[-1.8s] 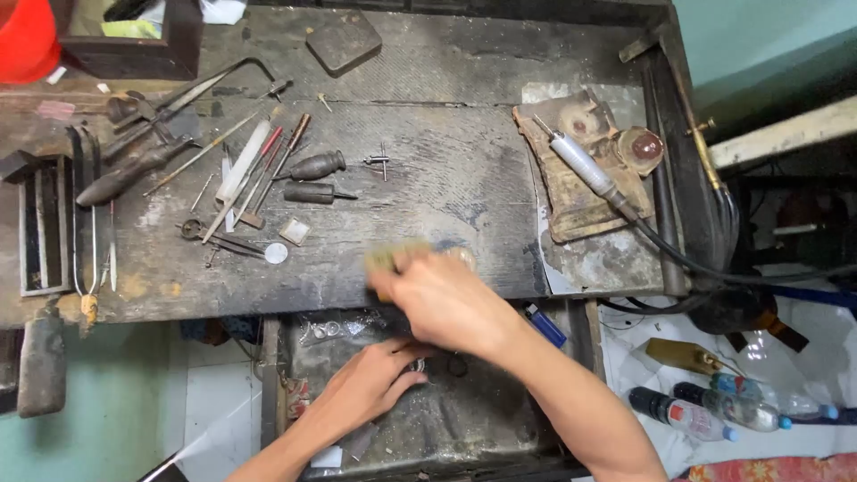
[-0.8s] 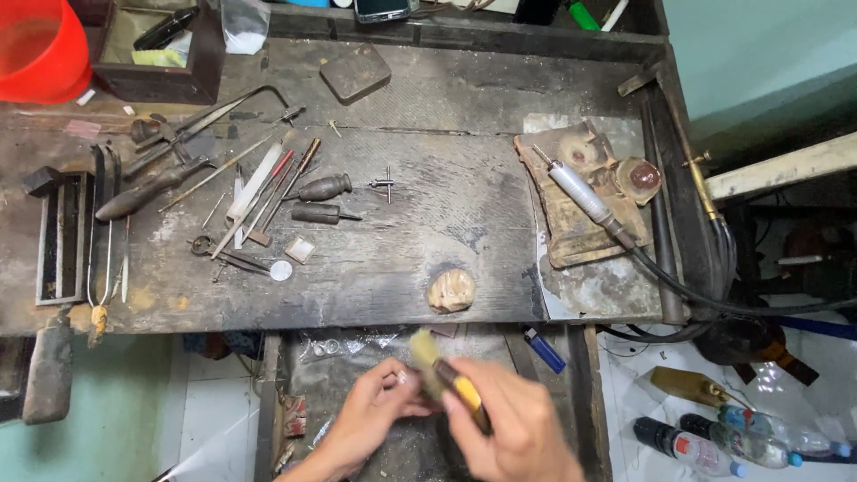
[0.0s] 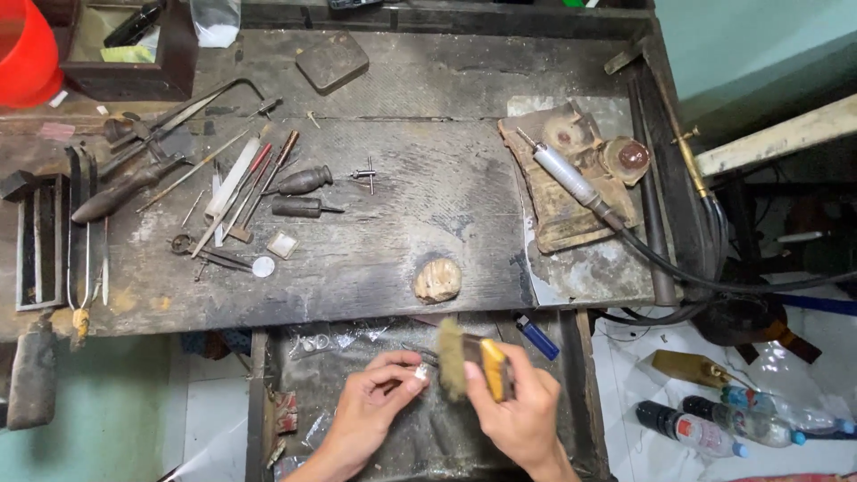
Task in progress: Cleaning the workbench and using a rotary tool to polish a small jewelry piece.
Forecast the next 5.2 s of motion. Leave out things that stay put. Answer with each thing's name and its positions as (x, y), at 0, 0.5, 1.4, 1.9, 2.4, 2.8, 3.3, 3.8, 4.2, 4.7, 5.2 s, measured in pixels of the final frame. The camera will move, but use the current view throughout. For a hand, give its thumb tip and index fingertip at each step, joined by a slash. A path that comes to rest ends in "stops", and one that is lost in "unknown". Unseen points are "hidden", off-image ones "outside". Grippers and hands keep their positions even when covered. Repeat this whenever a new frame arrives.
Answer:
flat brush with yellow and brown handle: (473, 359) (479, 353) (487, 199) stops
silver ring: (422, 372) (412, 355) (455, 273) (460, 280) (462, 282) (461, 283) (461, 285) stops
left hand: (423, 383)/(429, 384) (409, 363)/(395, 339) (450, 274)/(455, 259) (458, 290)/(461, 269) (458, 289)/(460, 272) (456, 286)/(459, 273) (458, 290)/(459, 275) (460, 294)/(459, 277) (461, 295)/(457, 260) (448, 291)/(441, 256) (458, 299)/(458, 273)
right hand: (469, 369)/(484, 350) (483, 362)/(492, 350) (451, 282)/(463, 272) (455, 284)/(459, 285) (465, 289)/(463, 290) (463, 295)/(459, 292) (463, 294)/(456, 296) (460, 293)/(454, 294) (463, 297)/(457, 292) (459, 296)/(461, 291) (458, 298)/(455, 296)

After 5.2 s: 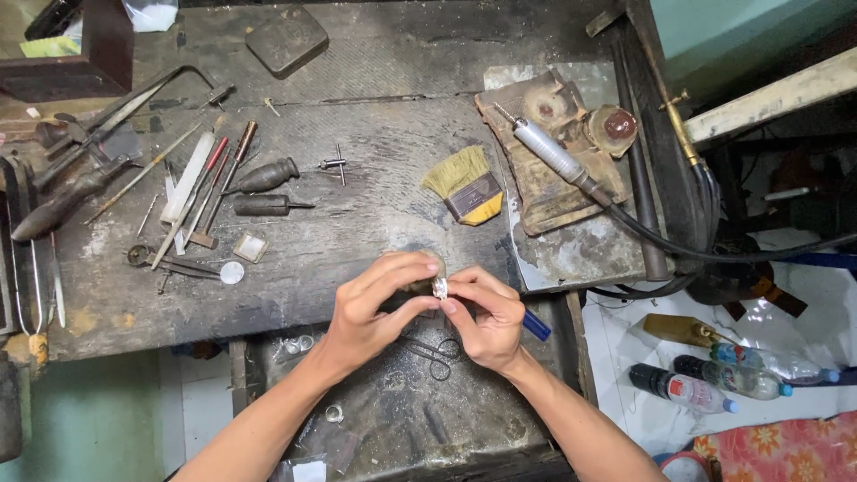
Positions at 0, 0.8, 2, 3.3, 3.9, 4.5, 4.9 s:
silver ring: (441, 288) (438, 289) (434, 287) (425, 274) stops
left hand: (440, 298)/(438, 271) (433, 296)/(426, 253) (431, 294)/(419, 243) (423, 277)/(425, 265) (424, 280)/(420, 250) (422, 279)/(414, 242) (427, 284)/(417, 242)
right hand: (440, 295)/(438, 293) (441, 299)/(436, 295) (440, 308)/(435, 291) (434, 306)/(434, 272) stops

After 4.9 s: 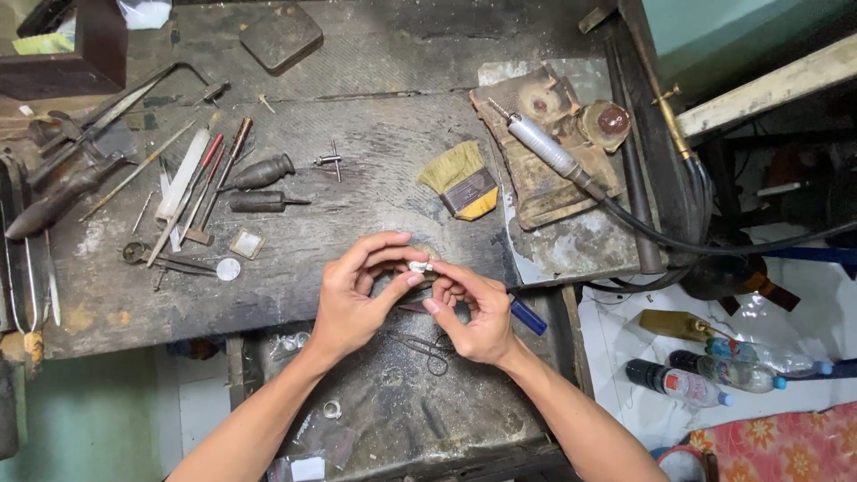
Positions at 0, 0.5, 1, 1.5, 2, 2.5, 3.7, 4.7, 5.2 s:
left hand: (422, 277)/(411, 235) (425, 277)/(412, 233) (418, 274)/(408, 234) (414, 269)/(414, 252) (419, 273)/(419, 247) (421, 280)/(411, 233) (426, 283)/(415, 239) (413, 270)/(410, 237) (426, 280)/(431, 253)
right hand: (427, 300)/(429, 265) (427, 300)/(429, 269) (426, 302)/(430, 260) (428, 301)/(430, 263) (425, 302)/(426, 268) (424, 303)/(426, 269) (421, 308)/(421, 278) (418, 303)/(419, 279) (420, 304)/(426, 276)

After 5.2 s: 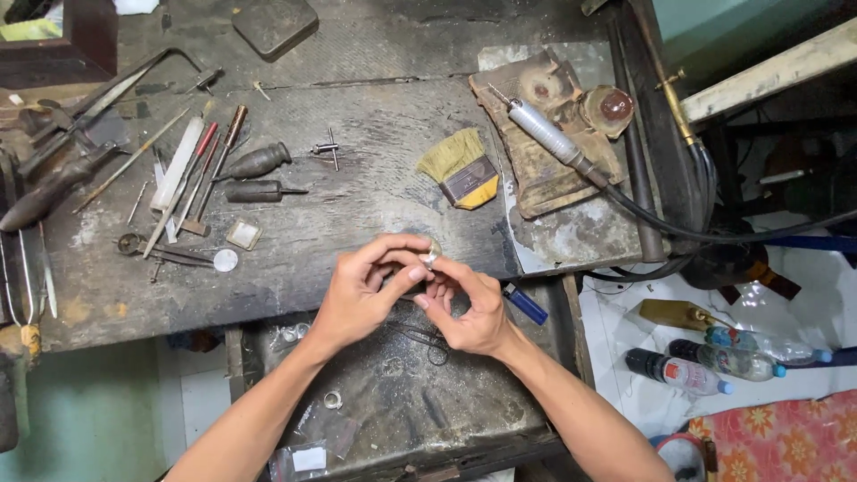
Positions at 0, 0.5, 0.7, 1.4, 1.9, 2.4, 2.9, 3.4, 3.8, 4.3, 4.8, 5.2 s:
silver ring: (427, 258) (425, 264) (424, 268) (418, 259) (421, 264) (423, 262) (424, 260) (399, 235) (381, 236) stops
silver rotary tool handpiece: (545, 133) (545, 133) (545, 133) (545, 133) (545, 133) (545, 133) (545, 133) (545, 133) (540, 132) (548, 219) (544, 292) (494, 305)
flat white sharpening stick: (178, 163) (178, 163) (178, 163) (178, 163) (178, 163) (178, 163) (178, 163) (178, 163) (178, 163) (178, 162) (333, 237) (399, 286)
left hand: (426, 270)/(430, 242) (426, 279)/(426, 233) (429, 287)/(430, 244) (425, 276)/(419, 229) (427, 279)/(420, 228) (430, 279)/(423, 232) (426, 271)/(423, 234) (402, 243)/(400, 229) (363, 243)/(385, 237) (176, 209)/(143, 184) (314, 273)/(305, 288) (385, 334)/(372, 330)
right hand: (420, 294)/(426, 265) (416, 297)/(421, 271) (418, 297)/(421, 271) (422, 295)/(434, 260) (418, 307)/(419, 273) (420, 308)/(421, 271) (417, 308)/(421, 274) (508, 194)/(537, 155) (533, 155)/(556, 131) (541, 213)/(545, 210) (533, 286)/(559, 284) (486, 300)/(513, 290)

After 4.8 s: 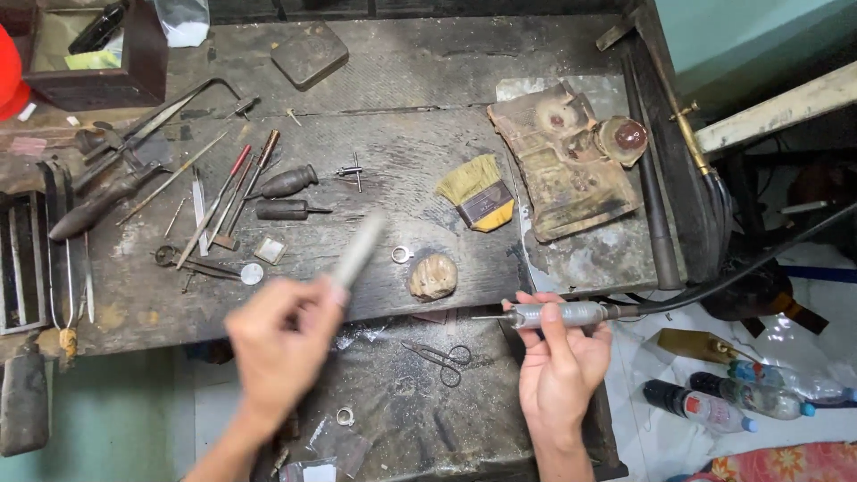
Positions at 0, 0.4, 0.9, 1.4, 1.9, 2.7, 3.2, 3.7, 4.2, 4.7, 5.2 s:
silver ring: (400, 254) (400, 254) (400, 254) (400, 254) (401, 261) (441, 255) stops
silver rotary tool handpiece: (558, 315) (509, 326) (521, 323) (545, 319) (559, 288) (539, 264) (529, 285) (520, 280) stops
flat white sharpening stick: (355, 254) (417, 304) (389, 286) (200, 199) stops
left hand: (336, 288)/(327, 303) (402, 350)/(389, 346) (367, 324)/(365, 333) (219, 241)/(184, 224) (393, 282)/(403, 250) (433, 261)/(441, 253) (433, 262)/(438, 257) (432, 262)/(436, 260) stops
right hand: (548, 308)/(574, 308) (501, 321)/(527, 312) (512, 318)/(540, 309) (544, 315)/(567, 305) (551, 287)/(585, 263) (537, 264)/(568, 253) (516, 280)/(555, 275) (505, 270)/(549, 270) (502, 266)/(547, 266) (498, 268)/(545, 267) (494, 270)/(543, 270)

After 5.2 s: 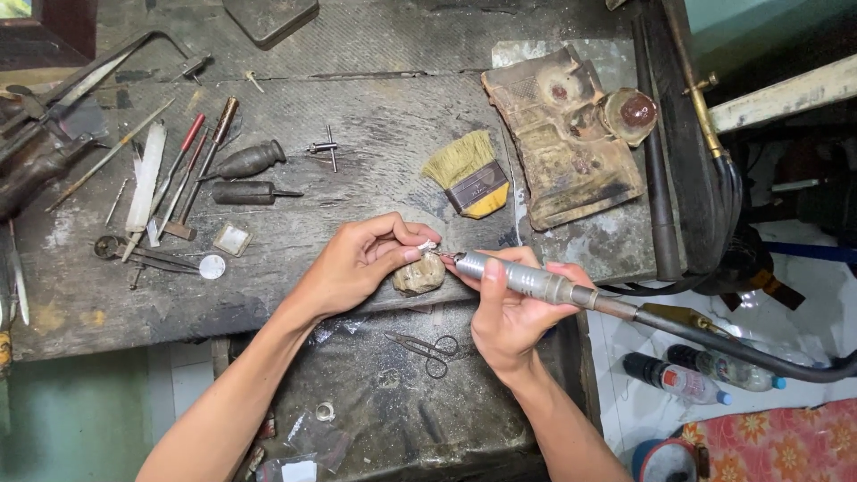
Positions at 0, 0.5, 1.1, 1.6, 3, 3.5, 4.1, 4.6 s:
silver rotary tool handpiece: (514, 277) (506, 275) (510, 280) (507, 278) (506, 277) (506, 279) (542, 289) (514, 287)
right hand: (487, 265)/(542, 266) (466, 263)/(515, 255) (480, 266)/(497, 253) (477, 263)/(493, 254) (471, 261)/(489, 249) (468, 264)/(489, 254) (526, 283)/(555, 273) (494, 277)/(513, 266)

